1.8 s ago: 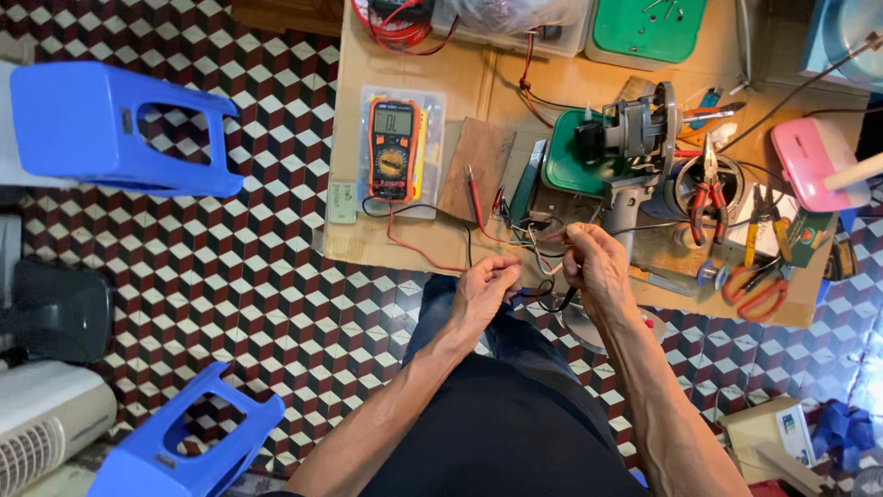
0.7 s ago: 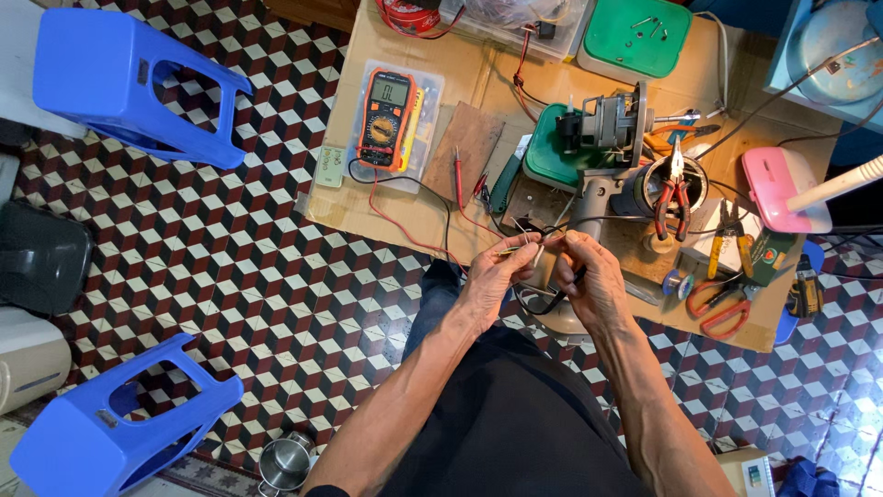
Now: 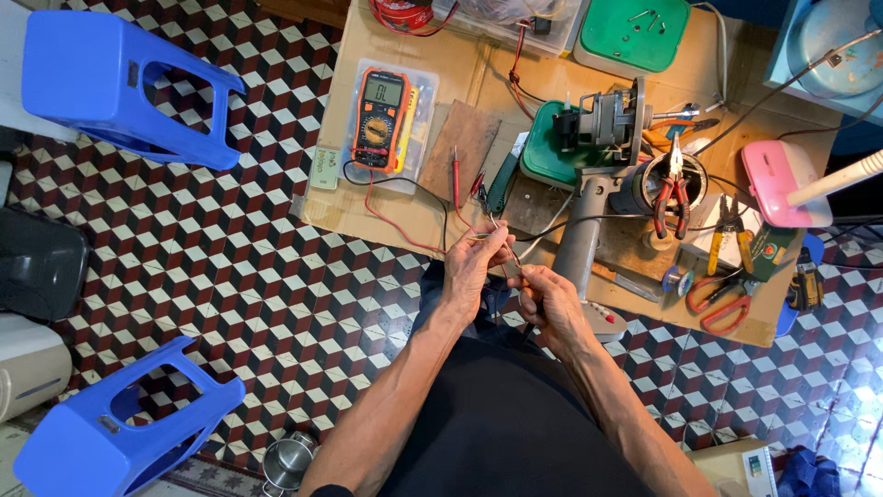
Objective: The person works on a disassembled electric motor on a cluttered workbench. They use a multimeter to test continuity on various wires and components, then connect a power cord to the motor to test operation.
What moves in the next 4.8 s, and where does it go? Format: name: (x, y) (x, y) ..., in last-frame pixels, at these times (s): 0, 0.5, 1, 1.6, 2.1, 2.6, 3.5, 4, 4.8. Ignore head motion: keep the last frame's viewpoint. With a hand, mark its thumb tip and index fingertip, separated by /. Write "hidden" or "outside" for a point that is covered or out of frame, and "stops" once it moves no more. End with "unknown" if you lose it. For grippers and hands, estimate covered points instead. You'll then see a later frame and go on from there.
bundle of motor wires with white sleeve: (509, 248) (525, 247) (525, 243) (526, 244) (525, 242) (525, 244) (522, 244) (524, 239) (516, 246)
left hand: (500, 233)/(503, 226) (512, 242)/(523, 243) (517, 250)/(525, 254) (517, 248)/(519, 247) (519, 248)/(518, 242) (513, 240)/(514, 242) (507, 230)/(514, 239) (501, 221)/(515, 229) (498, 219)/(507, 236)
right hand: (529, 268)/(522, 278) (562, 243)/(555, 241) (538, 245)/(532, 242) (547, 236)/(536, 239) (547, 235)/(540, 238) (552, 233)/(548, 239) (549, 235)/(546, 236) (562, 233)/(550, 225) (629, 257)/(650, 246)

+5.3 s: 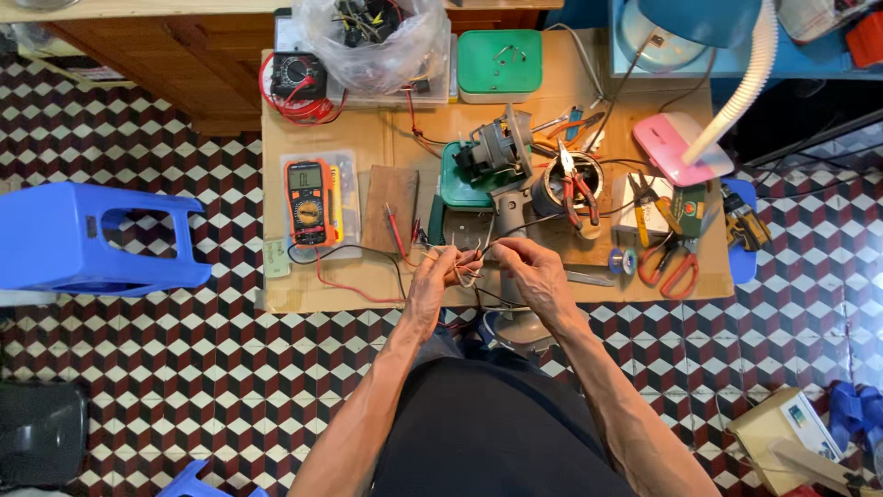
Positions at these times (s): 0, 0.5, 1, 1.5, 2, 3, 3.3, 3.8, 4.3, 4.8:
bundle of motor wires with white sleeve: (468, 261) (462, 266) (457, 271) (455, 274) (457, 273) (459, 275) (453, 285) (442, 281) (432, 233) (432, 212)
red alligator clip test lead: (415, 231) (415, 231) (415, 231) (415, 231) (415, 231) (415, 231) (415, 231) (415, 231) (408, 245) (397, 265)
black alligator clip test lead: (422, 239) (422, 239) (422, 239) (422, 239) (422, 239) (422, 239) (422, 239) (422, 239) (415, 249) (405, 261)
left hand: (448, 248)/(462, 253) (444, 259)/(457, 263) (437, 263)/(449, 265) (427, 257)/(439, 257) (438, 254)/(448, 255) (437, 264)/(450, 264) (436, 276)/(452, 273) (416, 268)/(428, 266) (422, 202)/(437, 205) (423, 171)/(437, 177)
right hand: (501, 249)/(495, 248) (479, 243)/(476, 248) (472, 249)/(473, 259) (483, 248)/(478, 247) (555, 268)/(550, 261) (524, 270)/(519, 264) (512, 271)/(505, 267) (502, 271)/(495, 285) (423, 287)/(421, 274) (405, 242)/(406, 228)

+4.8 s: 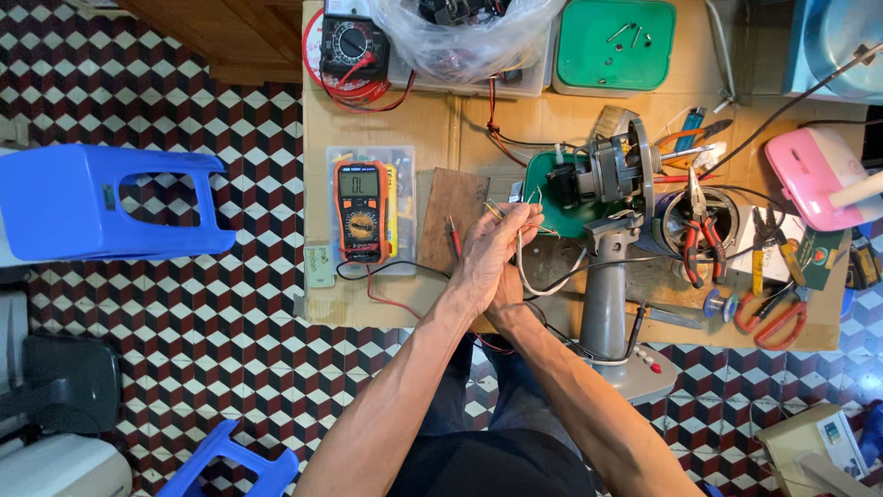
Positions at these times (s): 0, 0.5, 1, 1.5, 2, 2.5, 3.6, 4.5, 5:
bundle of motor wires with white sleeve: (521, 255) (554, 266) (589, 315) (602, 315) (602, 313) (600, 315) (594, 318) (578, 310) (581, 318)
red alligator clip test lead: (473, 318) (469, 375) (653, 269) (655, 282) (662, 288) (650, 296) (642, 296) (639, 299) (622, 288)
black alligator clip test lead: (483, 315) (480, 360) (632, 281) (622, 282) (620, 286) (615, 296) (608, 302) (602, 313) (592, 318)
left hand: (518, 206)/(528, 208) (537, 213)/(545, 216) (572, 271)/(580, 271) (596, 283)/(598, 279) (605, 291)/(601, 284) (606, 294)/(604, 287) (599, 296)/(597, 289) (579, 281)/(580, 266) (585, 291)/(580, 271)
right hand: (468, 259)/(469, 239) (506, 376)/(490, 343) (651, 288)/(629, 276) (641, 306)/(630, 292) (636, 307)/(625, 294) (621, 315)/(624, 309) (609, 313)/(610, 307) (629, 320)/(614, 309) (631, 305)/(610, 296)

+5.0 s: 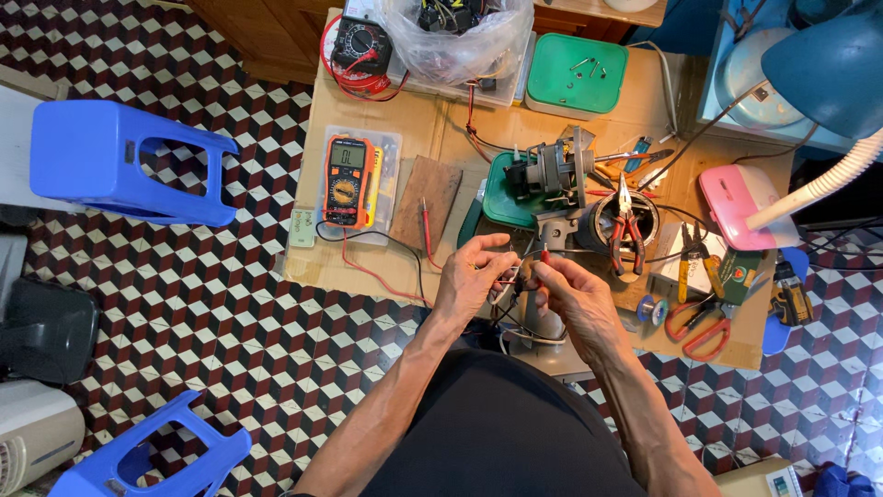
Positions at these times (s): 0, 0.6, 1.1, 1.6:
bundle of motor wires with white sleeve: (505, 280) (494, 282) (484, 282) (444, 262)
red alligator clip test lead: (544, 260) (513, 261) (501, 260) (428, 212)
black alligator clip test lead: (517, 286) (508, 291) (497, 291) (427, 231)
left hand: (509, 254)/(511, 242) (500, 260)/(503, 256) (487, 258)/(493, 256) (415, 208)/(422, 201)
right hand: (544, 268)/(532, 264) (514, 274)/(516, 266) (499, 273)/(504, 264) (525, 268)/(531, 252)

